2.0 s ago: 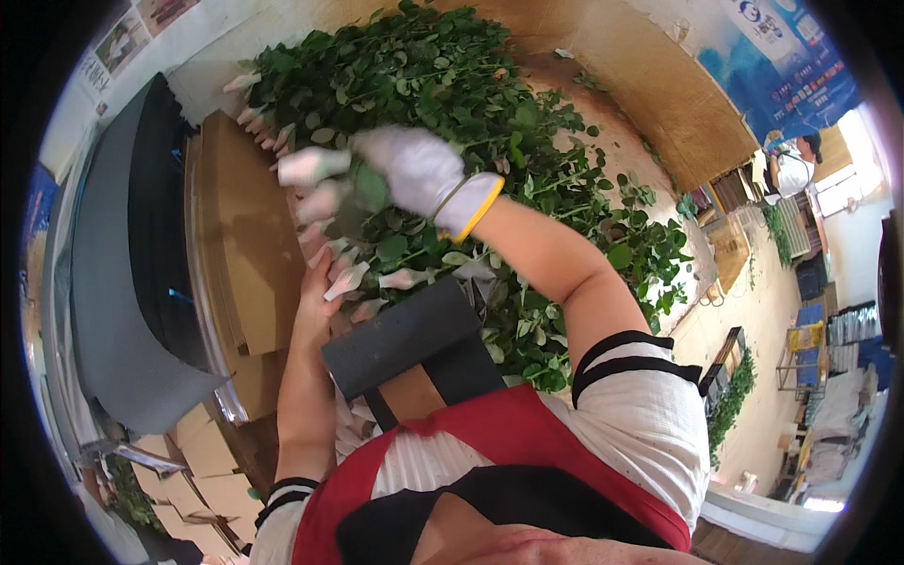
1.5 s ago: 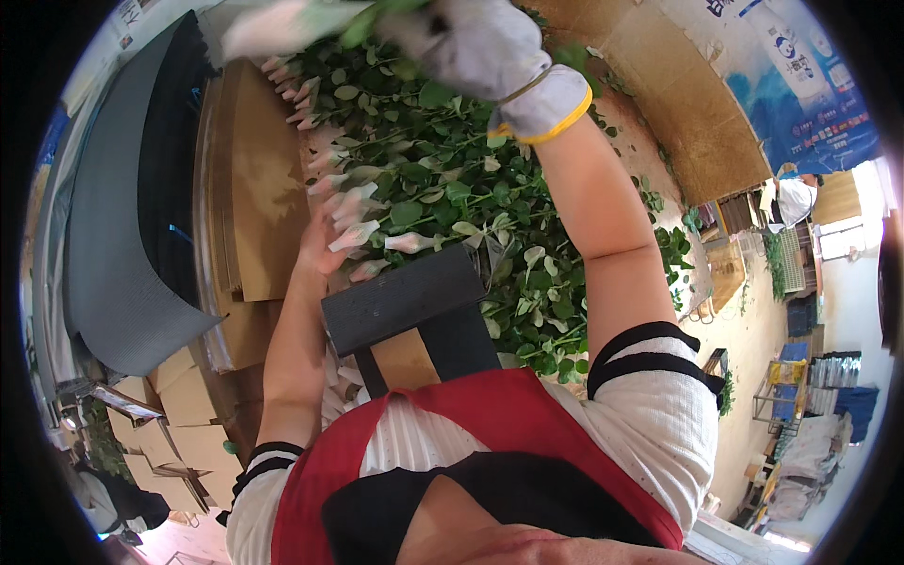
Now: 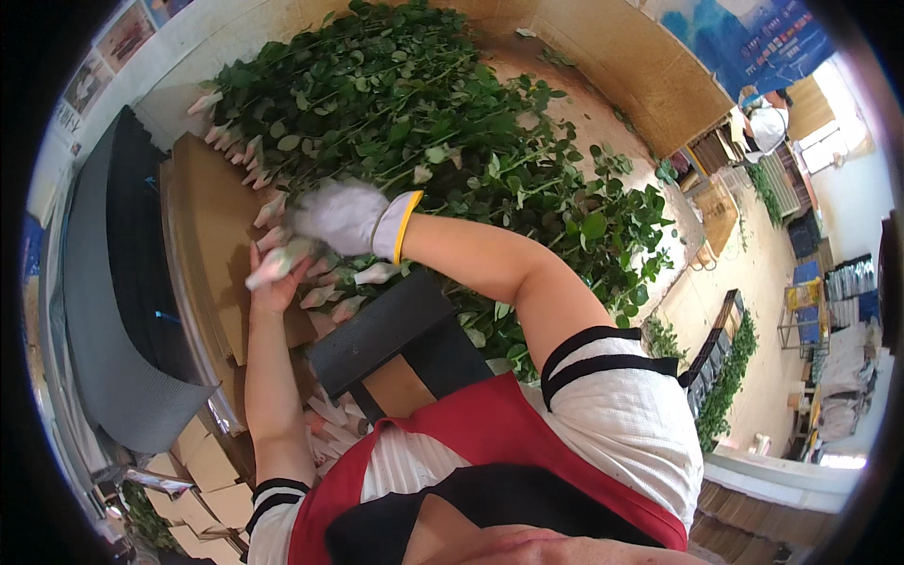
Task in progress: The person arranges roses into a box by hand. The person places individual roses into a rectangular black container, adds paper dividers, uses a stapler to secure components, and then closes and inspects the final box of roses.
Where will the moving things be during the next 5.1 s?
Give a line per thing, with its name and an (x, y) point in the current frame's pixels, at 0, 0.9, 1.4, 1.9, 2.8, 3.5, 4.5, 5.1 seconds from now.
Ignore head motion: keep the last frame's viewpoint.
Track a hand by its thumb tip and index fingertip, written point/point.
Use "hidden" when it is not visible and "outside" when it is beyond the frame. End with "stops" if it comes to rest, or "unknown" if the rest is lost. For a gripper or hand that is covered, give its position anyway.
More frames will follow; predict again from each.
bunch of pink roses: (285, 254) (308, 146) (307, 127) (325, 91) outside (335, 183) (359, 463) (342, 402)
single rose in a white net: hidden (280, 229) (306, 211) (275, 214) (276, 205) hidden hidden hidden
white foam net sleeve: hidden hidden hidden hidden hidden (303, 187) (342, 560) hidden
white foam net sleeve: hidden hidden hidden hidden hidden hidden (374, 484) (358, 433)
white foam net sleeve: hidden hidden hidden hidden hidden hidden (413, 472) (391, 404)
white foam net sleeve: hidden hidden hidden hidden hidden hidden (385, 348) (344, 330)
left hand: (251, 242)/(281, 231) (278, 235)/(293, 229) (294, 248)/(303, 230) (294, 200)/(289, 182) (300, 214)/(294, 201) (315, 193)/(306, 167) outside (371, 503)/(359, 501)
right hand: (321, 232)/(306, 224) (340, 167)/(321, 139) (355, 148)/(347, 122) (362, 122)/(339, 83) outside (363, 197)/(331, 163) (374, 477)/(324, 460) (342, 402)/(311, 386)

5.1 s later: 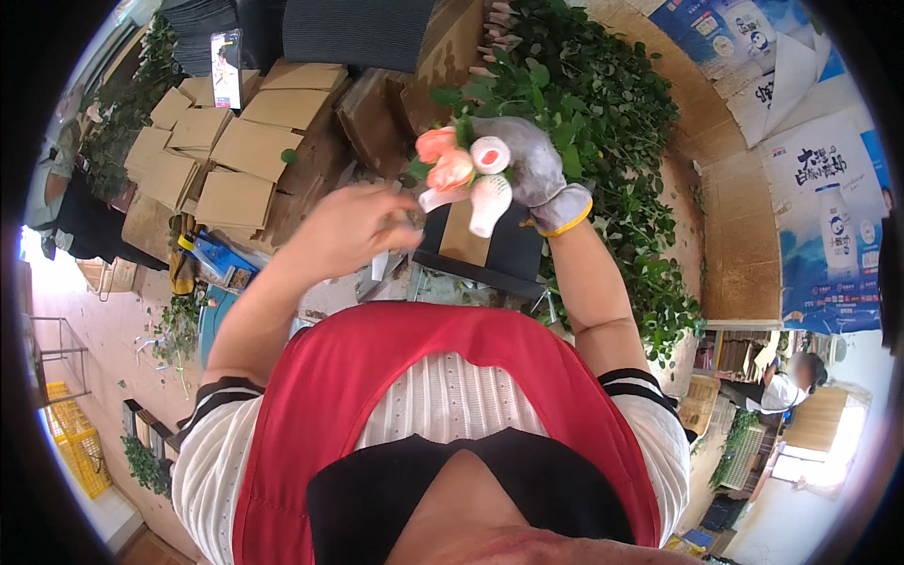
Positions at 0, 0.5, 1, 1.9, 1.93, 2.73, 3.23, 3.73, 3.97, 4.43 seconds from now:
bunch of pink roses: (466, 167) (434, 162) (436, 155) (800, 234) (796, 235) (800, 234) (754, 242) (683, 267) (479, 204) (478, 211)
single rose in a white net: hidden hidden hidden (652, 206) (627, 228) (556, 172) (502, 154) (493, 130) stops
white foam net sleeve: (439, 198) (417, 212) hidden hidden hidden hidden hidden hidden hidden hidden
white foam net sleeve: (489, 203) (468, 193) (386, 250) hidden hidden hidden hidden hidden hidden hidden
white foam net sleeve: (489, 155) (455, 154) (453, 144) (388, 266) (388, 266) hidden hidden hidden hidden hidden
left hand: (406, 229)/(392, 223) (395, 259)/(363, 250) (364, 244)/(336, 231) (447, 238)/(448, 237) (453, 240)/(455, 238) (579, 157)/(574, 113) (502, 143)/(499, 141) (485, 218)/(494, 216) (437, 242)/(463, 228) (438, 263)/(463, 251)
right hand: (473, 164)/(462, 139) (444, 160)/(437, 137) (445, 150)/(422, 134) (826, 249)/(848, 244) (829, 253)/(850, 249) (795, 287)/(819, 281) (803, 326)/(824, 325) (691, 287)/(737, 264) (521, 259)/(542, 199) (498, 265)/(502, 259)

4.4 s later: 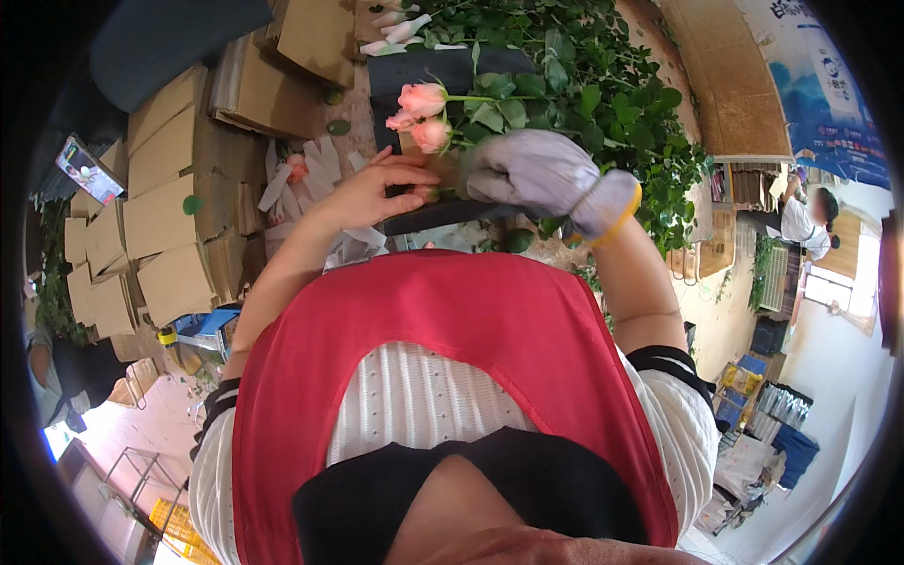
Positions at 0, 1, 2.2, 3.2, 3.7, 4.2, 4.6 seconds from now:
bunch of pink roses: (431, 130) (424, 131) (426, 144) (423, 155) stops
left hand: (412, 206)/(433, 180) (415, 201)/(433, 157) (416, 159)/(423, 135) (429, 170)/(429, 142) (420, 159)/(422, 127) (414, 184)/(419, 150) (422, 194)/(421, 148)
right hand: (481, 186)/(483, 174) (451, 138)/(459, 133) (485, 127)/(481, 85) (437, 119)/(457, 122) (480, 136)/(470, 108) (462, 179)/(465, 169) (464, 181)/(462, 169)

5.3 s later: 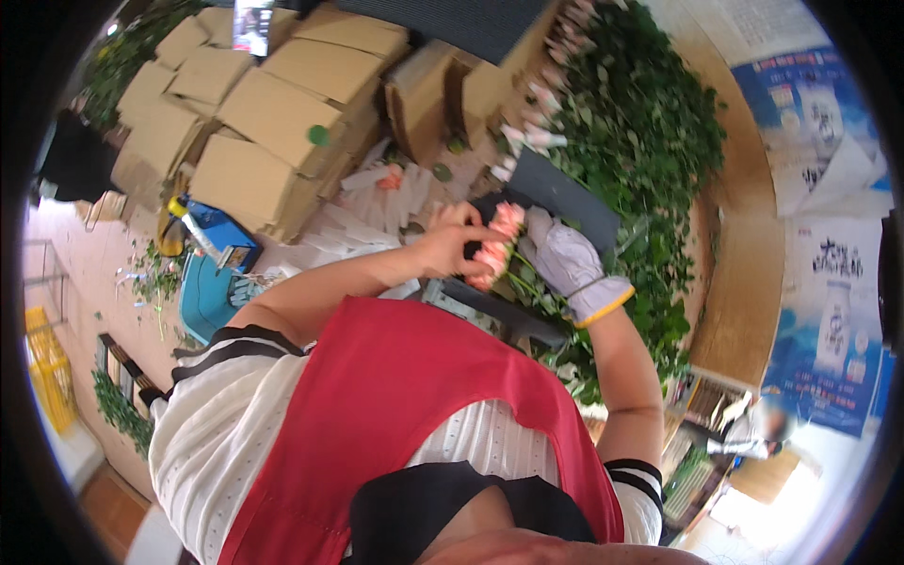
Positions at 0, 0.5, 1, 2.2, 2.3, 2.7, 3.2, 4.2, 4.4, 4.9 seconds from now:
bunch of pink roses: (499, 247) (504, 241) (495, 240) (480, 241) (480, 241) (480, 241) (480, 241) hidden hidden hidden
brown cardboard divider: hidden (335, 43) (555, 346) (505, 246) stops
smartphone: (253, 25) (253, 25) (253, 25) (249, 6) (253, 2) (253, 3) outside outside outside (423, 42)
left hand: (483, 276)/(502, 242) (491, 272)/(505, 237) (476, 264)/(493, 230) outside outside (261, 24)/outside outside/(197, 9) (291, 3)/outside outside/(191, 0) (486, 280)/(517, 241)
right hand: (532, 242)/(534, 226) (399, 108)/(363, 79) (586, 319)/(581, 290) (527, 251)/(516, 244) (528, 252)/(517, 245) (526, 252)/(515, 243) (524, 254)/(514, 243) (526, 253)/(519, 243) (517, 246)/(513, 247) (517, 251)/(515, 249)

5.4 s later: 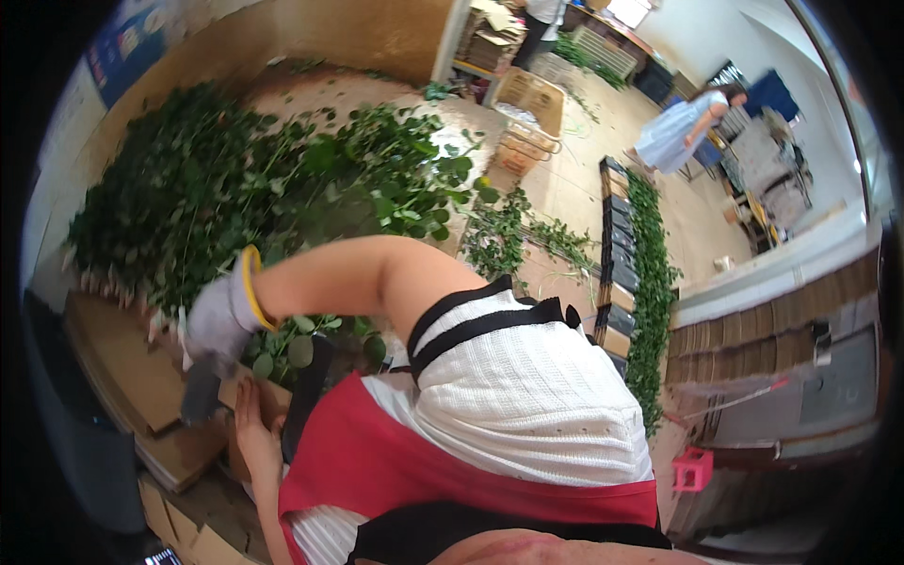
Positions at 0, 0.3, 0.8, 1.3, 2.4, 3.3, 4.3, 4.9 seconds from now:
black corrugated wrapper with plastic film: (254, 398) (261, 372) (261, 364) (263, 372) (263, 392) (252, 396) (266, 398) (264, 401)
grey stapler: hidden hidden hidden hidden hidden (292, 488) (325, 464) (317, 445)
left hand: (279, 422)/(252, 383) (257, 410)/(226, 377) (244, 399)/(227, 379) (289, 405)/(249, 394) (320, 444)/(286, 441) (310, 499)/(301, 472) (344, 491)/(309, 482) (331, 466)/(299, 454)
right hand: (228, 370)/(210, 360) (271, 375)/(263, 375) (277, 422)/(264, 411) (274, 393)/(258, 389) (263, 403)/(236, 391) (255, 415)/(237, 402) (250, 386)/(238, 380) (246, 389)/(233, 386)

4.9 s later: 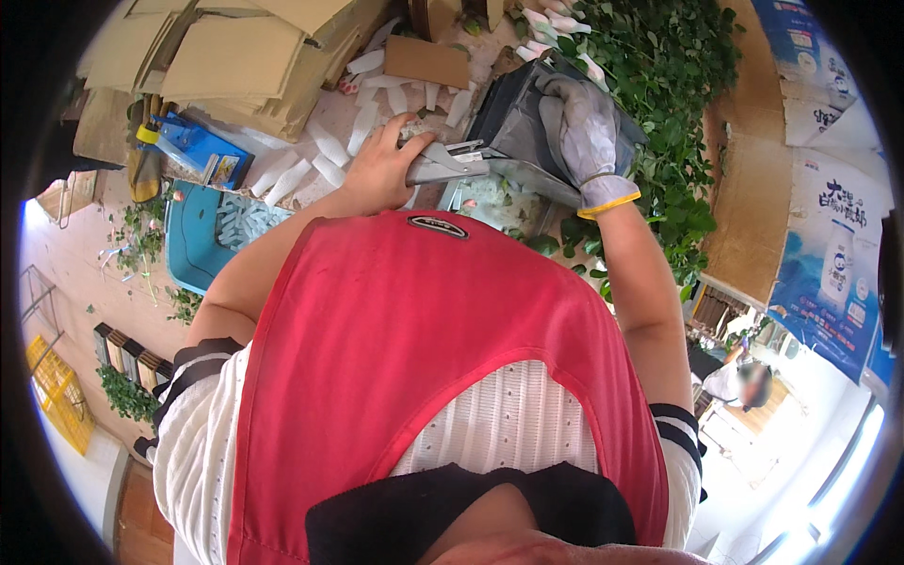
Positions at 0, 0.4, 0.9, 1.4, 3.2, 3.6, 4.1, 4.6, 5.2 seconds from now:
grey stapler: (445, 162) (439, 150) (493, 57) (465, 49) (630, 206) (624, 202) (679, 196) (452, 180) (452, 127)
left hand: (406, 172)/(434, 137) (396, 144)/(411, 123) (469, 44)/(485, 38) (437, 31)/(459, 15) (562, 152)/(590, 151) (561, 153)/(589, 154) (490, 92)/(500, 75) (384, 163)/(371, 118) (269, 183)/(274, 178)
right hand: (549, 102)/(553, 87) (540, 99)/(544, 83) (547, 106)/(552, 94) (537, 100)/(537, 77) (654, 234)/(640, 205) (633, 229)/(623, 193) (681, 231)/(681, 199) (451, 213)/(458, 201) (255, 189)/(274, 152)

